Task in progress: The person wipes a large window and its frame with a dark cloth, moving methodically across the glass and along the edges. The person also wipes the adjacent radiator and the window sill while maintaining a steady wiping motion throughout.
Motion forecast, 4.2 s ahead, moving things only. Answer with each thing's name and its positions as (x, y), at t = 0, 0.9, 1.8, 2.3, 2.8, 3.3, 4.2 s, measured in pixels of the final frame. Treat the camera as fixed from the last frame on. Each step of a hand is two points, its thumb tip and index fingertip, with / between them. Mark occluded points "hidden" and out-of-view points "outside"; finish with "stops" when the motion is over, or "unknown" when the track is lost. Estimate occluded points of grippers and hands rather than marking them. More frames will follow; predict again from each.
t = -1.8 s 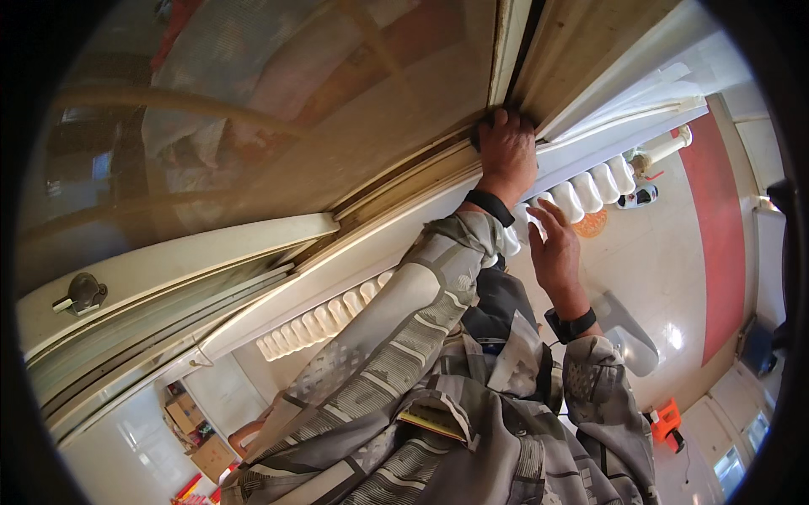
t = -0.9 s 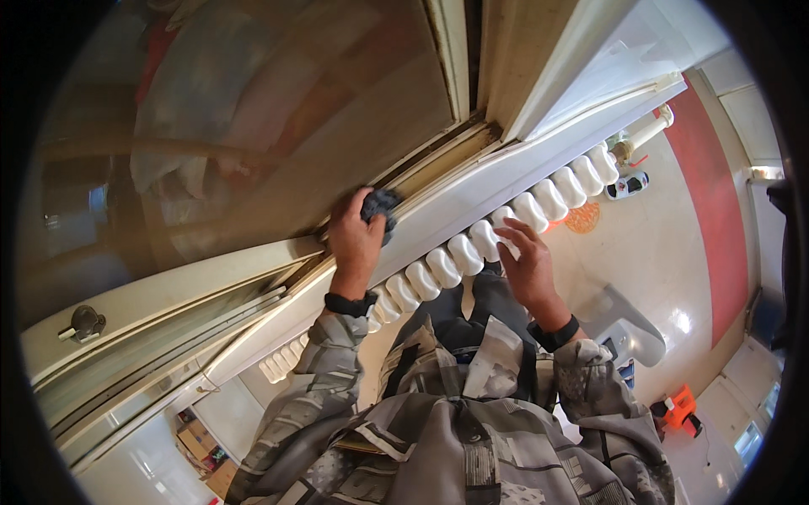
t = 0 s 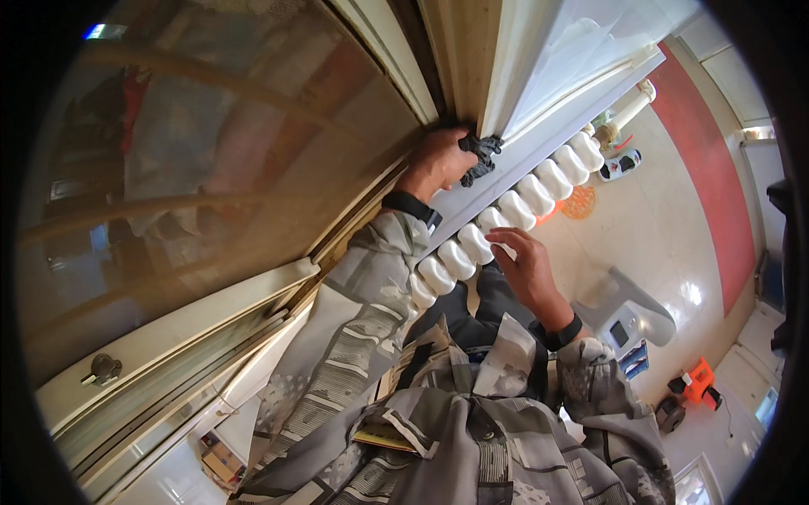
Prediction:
dark cloth: (475, 154) (432, 177) (429, 160) (434, 155) (444, 146) (424, 173) (401, 196)
left hand: (469, 157)/(470, 140) (433, 157)/(425, 146) (457, 141)/(448, 131) (461, 155)/(459, 145) (458, 156)/(463, 147) (450, 155)/(450, 154) (429, 203)/(428, 187)
right hand: (496, 249)/(490, 238) (523, 273)/(516, 266) (530, 273)/(525, 267) (534, 278)/(528, 272) (512, 274)/(503, 267) (520, 284)/(512, 277) (510, 275)/(501, 270)

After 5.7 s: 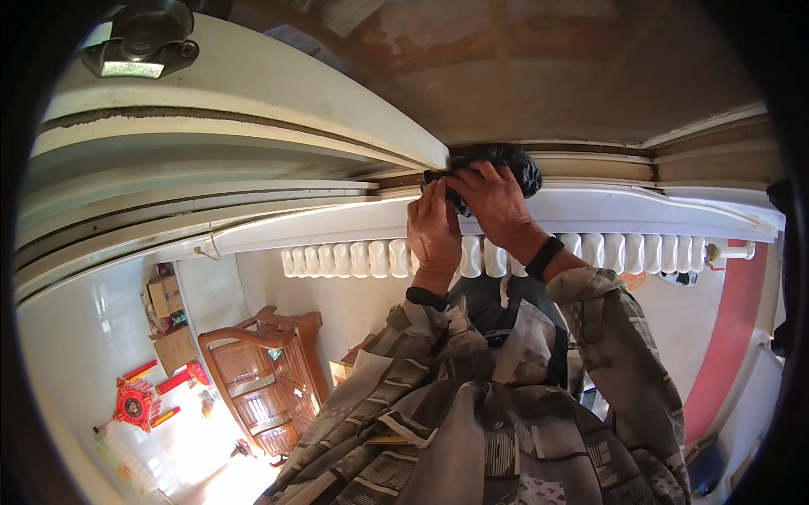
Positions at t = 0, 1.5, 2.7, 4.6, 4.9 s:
dark cloth: (493, 172) (509, 166) (497, 166) (576, 213) (576, 213)
left hand: (446, 201)/(444, 180) (475, 208)/(464, 180) (484, 209)/(481, 180) (458, 225)/(453, 211) (437, 223)/(431, 207)
right hand: (468, 196)/(450, 178) (487, 192)/(479, 180) (491, 192)/(488, 170) (553, 88)/(570, 62) (551, 45)/(556, 32)

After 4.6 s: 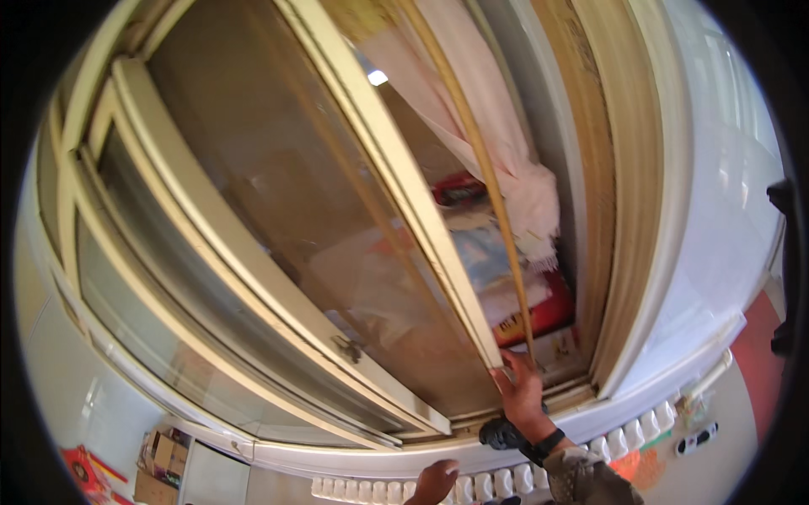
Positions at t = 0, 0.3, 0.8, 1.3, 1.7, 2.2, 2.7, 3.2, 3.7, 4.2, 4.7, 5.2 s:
dark cloth: (501, 434) (501, 434) (501, 434) (501, 434) (501, 434) (501, 434) (501, 434) (497, 430) (509, 427) (508, 426) (471, 432) (565, 409)
sliding window screen panel: (316, 208) (312, 190) (347, 190) (403, 207) (417, 234) (428, 254) (426, 265) (453, 366) stops
left hand: (458, 471)/(456, 462) (444, 473)/(440, 462) (448, 478)/(443, 467) (433, 503)/(429, 498) (440, 498)/(437, 493) (446, 496)/(444, 490) (445, 498)/(442, 491) (454, 498)/(451, 497) outside outside outside outside
right hand: (493, 371)/(502, 353) (479, 352)/(489, 341) (497, 337)/(506, 341) (555, 316)/(550, 314) (558, 320)/(581, 290) (549, 300)/(581, 268) (551, 312)/(583, 278) (509, 430)/(505, 410) (520, 434)/(511, 417) (521, 434)/(510, 418) (477, 444)/(467, 433) (581, 407)/(572, 397)

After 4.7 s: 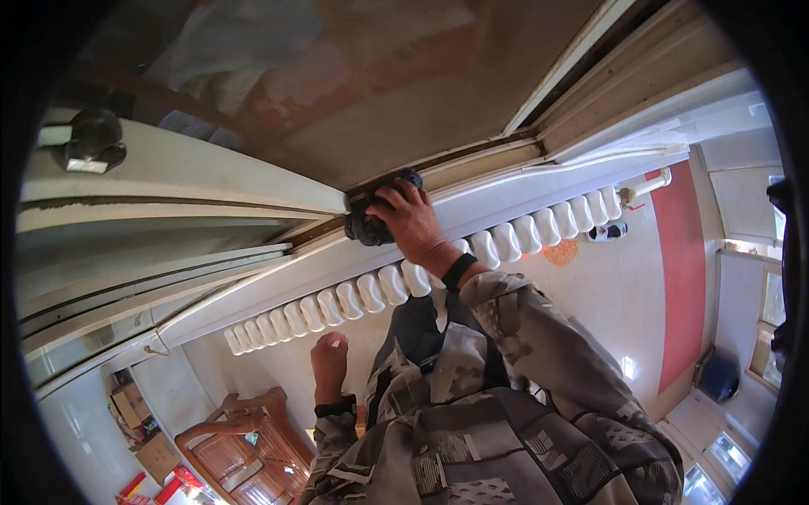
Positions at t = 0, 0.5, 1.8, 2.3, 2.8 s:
dark cloth: (380, 207) (506, 169) (419, 195) (394, 204) (392, 201)
left hand: (343, 339)/(341, 337) (359, 335)/(356, 332) (333, 340)/(332, 337) (368, 283)/(360, 261) (389, 240)/(367, 212)
right hand: (390, 220)/(373, 208) (519, 169)/(507, 153) (404, 211)/(390, 195) (393, 212)/(383, 193) (401, 219)/(383, 199)

